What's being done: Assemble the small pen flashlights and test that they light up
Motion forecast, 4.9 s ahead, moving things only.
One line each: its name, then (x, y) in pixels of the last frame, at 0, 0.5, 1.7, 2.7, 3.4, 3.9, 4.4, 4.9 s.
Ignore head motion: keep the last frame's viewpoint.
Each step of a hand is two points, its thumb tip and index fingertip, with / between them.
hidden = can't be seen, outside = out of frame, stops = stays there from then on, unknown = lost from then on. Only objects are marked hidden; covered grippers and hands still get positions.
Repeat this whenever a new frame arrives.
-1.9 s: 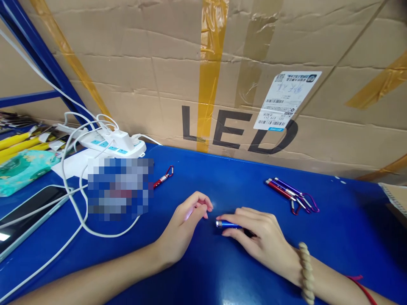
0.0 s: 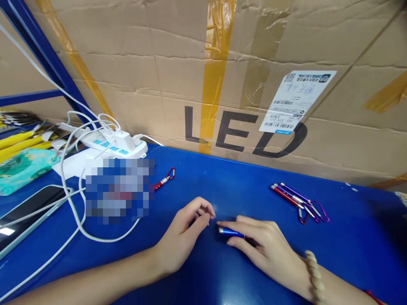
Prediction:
blue pen flashlight: (233, 233) (233, 233) (225, 212) (273, 191) (285, 199) stops
red pen flashlight: (162, 183) (162, 183) (162, 183) (162, 183) (162, 183) (159, 185) (202, 200) (223, 223)
left hand: (211, 211)/(214, 221) (212, 210)/(215, 220) (212, 209)/(212, 215) (211, 211)/(213, 216) (206, 211)/(212, 213) (179, 196)/(170, 184) (200, 225)/(214, 222) (211, 225)/(225, 231)
right hand: (227, 239)/(215, 224) (225, 239)/(215, 226) (237, 221)/(226, 218) (283, 209)/(271, 206) (276, 211)/(255, 191) (277, 210)/(255, 193) (274, 209)/(253, 192) (270, 208)/(251, 190)

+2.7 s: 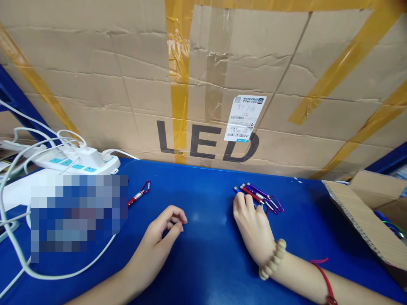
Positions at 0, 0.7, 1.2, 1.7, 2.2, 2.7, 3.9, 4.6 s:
blue pen flashlight: (240, 192) (250, 198) stops
red pen flashlight: (135, 198) (135, 198) (130, 202) (174, 211) (194, 230) (191, 229) (196, 241) (195, 235)
left hand: (183, 220)/(186, 224) (179, 220)/(186, 221) (154, 210)/(145, 199) (176, 235)/(190, 230) (185, 233)/(197, 237) (184, 226)/(195, 231) (194, 241)/(204, 240) (191, 237)/(187, 248)
right hand: (247, 207)/(240, 206) (242, 210)/(226, 194) (242, 209)/(225, 196) (240, 208)/(224, 195) (238, 208)/(222, 194) (238, 208)/(223, 195) (200, 248)/(191, 229) (206, 235)/(192, 231)

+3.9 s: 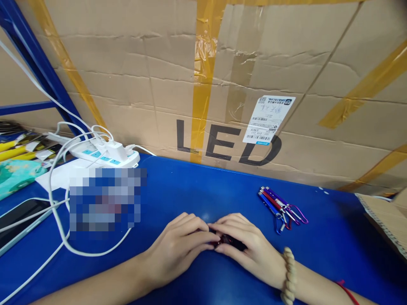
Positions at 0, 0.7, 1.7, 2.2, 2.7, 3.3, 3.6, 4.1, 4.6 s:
red pen flashlight: (218, 240) (217, 234) (225, 221) (227, 226) (229, 228) (226, 223) (225, 228) (226, 229) (224, 231)
left hand: (213, 239)/(222, 240) (211, 235)/(205, 245) (194, 208)/(197, 211) (192, 205)/(197, 208) (191, 202)/(202, 205) (191, 202)/(202, 204) (191, 202)/(201, 205) (192, 203)/(201, 207) (192, 206)/(202, 207)
right hand: (217, 247)/(208, 227) (224, 236)/(209, 230) (221, 223)/(211, 213) (217, 229)/(208, 220) (216, 229)/(210, 224) (217, 228)/(209, 219) (216, 231)/(207, 224) (216, 233)/(207, 225) (216, 235)/(208, 229)

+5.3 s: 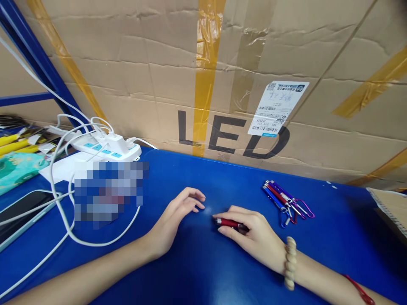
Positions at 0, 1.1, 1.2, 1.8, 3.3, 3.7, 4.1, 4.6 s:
blue pen flashlight: (272, 198) (272, 198) (272, 198) (272, 198) (246, 196) (219, 233) (225, 215) (210, 209)
red pen flashlight: (230, 223) (229, 223) (229, 224) (226, 225) (241, 202) (215, 241) (220, 222) (211, 215)
red pen flashlight: (276, 196) (276, 196) (276, 196) (276, 196) (248, 193) (236, 195) (225, 197) (206, 200)
purple pen flashlight: (282, 191) (282, 191) (282, 191) (282, 191) (242, 185) (226, 192) (209, 200) (192, 192)
purple pen flashlight: (279, 194) (279, 194) (279, 194) (279, 194) (243, 189) (230, 195) (216, 202) (199, 194)
left hand: (196, 199)/(204, 199) (195, 200)/(203, 200) (196, 200)/(203, 200) (195, 199)/(204, 200) (201, 203)/(207, 204) (214, 234)/(228, 208) (206, 227)/(226, 206) (202, 216)/(215, 200)
right hand: (218, 227)/(211, 219) (221, 226)/(209, 213) (221, 228)/(209, 215) (222, 222)/(209, 216) (247, 205)/(239, 188) (222, 236)/(208, 218) (222, 219)/(223, 210) (224, 216)/(218, 210)

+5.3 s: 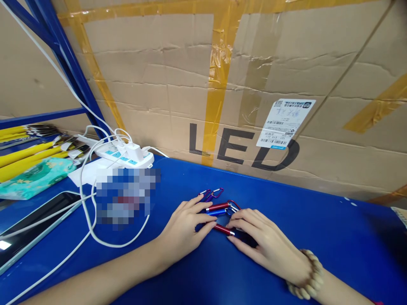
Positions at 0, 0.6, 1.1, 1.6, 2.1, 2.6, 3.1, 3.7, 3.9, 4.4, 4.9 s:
blue pen flashlight: (216, 213) (216, 213) (216, 213) (216, 213) (216, 213) (216, 213) (216, 213) (216, 213) (216, 213) (211, 225) (212, 224)
red pen flashlight: (218, 207) (218, 207) (218, 207) (218, 207) (218, 207) (218, 207) (218, 207) (218, 207) (218, 207) (208, 219) (203, 214)
purple pen flashlight: (202, 196) (200, 197) (198, 203) (196, 204) (202, 199) (201, 196) (197, 197) (201, 198) stops
left hand: (210, 220)/(218, 221) (202, 207)/(210, 204) (193, 213)/(208, 203) (192, 209)/(203, 205) (194, 205)/(206, 207) (213, 226)/(225, 210) (209, 214)/(217, 216) (197, 205)/(208, 198) (201, 206)/(211, 202) (201, 211)/(213, 212) (202, 213)/(212, 210)
right hand: (233, 235)/(227, 229) (230, 242)/(218, 212) (231, 242)/(217, 214) (232, 242)/(218, 219) (231, 241)/(217, 219) (232, 240)/(220, 223) (233, 232)/(224, 226) stops

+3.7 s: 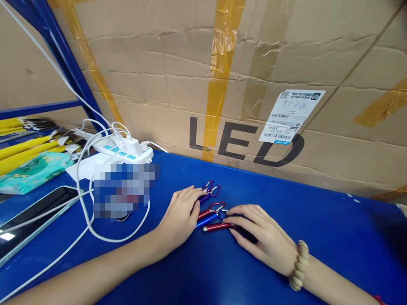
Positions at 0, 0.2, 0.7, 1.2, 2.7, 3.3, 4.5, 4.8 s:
blue pen flashlight: (207, 220) (207, 220) (211, 221) (212, 220) (186, 199) stops
red pen flashlight: (216, 227) (216, 227) (216, 229) (216, 229) (223, 220) (222, 229) (218, 231) (215, 235)
red pen flashlight: (204, 214) (204, 214) (209, 215) (203, 209) (184, 195) stops
purple pen flashlight: (201, 194) (203, 195) (204, 196) (201, 196) (176, 191) stops
purple pen flashlight: (204, 198) (206, 200) (209, 201) (207, 200) (183, 190) stops
left hand: (197, 201)/(208, 194) (201, 201)/(211, 198) (201, 207)/(213, 208) (202, 209)/(212, 206) (218, 229)/(222, 218) (211, 218)/(210, 228) (219, 230)/(226, 232) (221, 232)/(222, 236)
right hand: (234, 228)/(224, 222) (234, 227)/(223, 221) (234, 228)/(224, 222) (234, 228)/(224, 223) (234, 220)/(232, 214) (239, 221)/(225, 213) (226, 245)/(227, 231) (224, 244)/(221, 233)

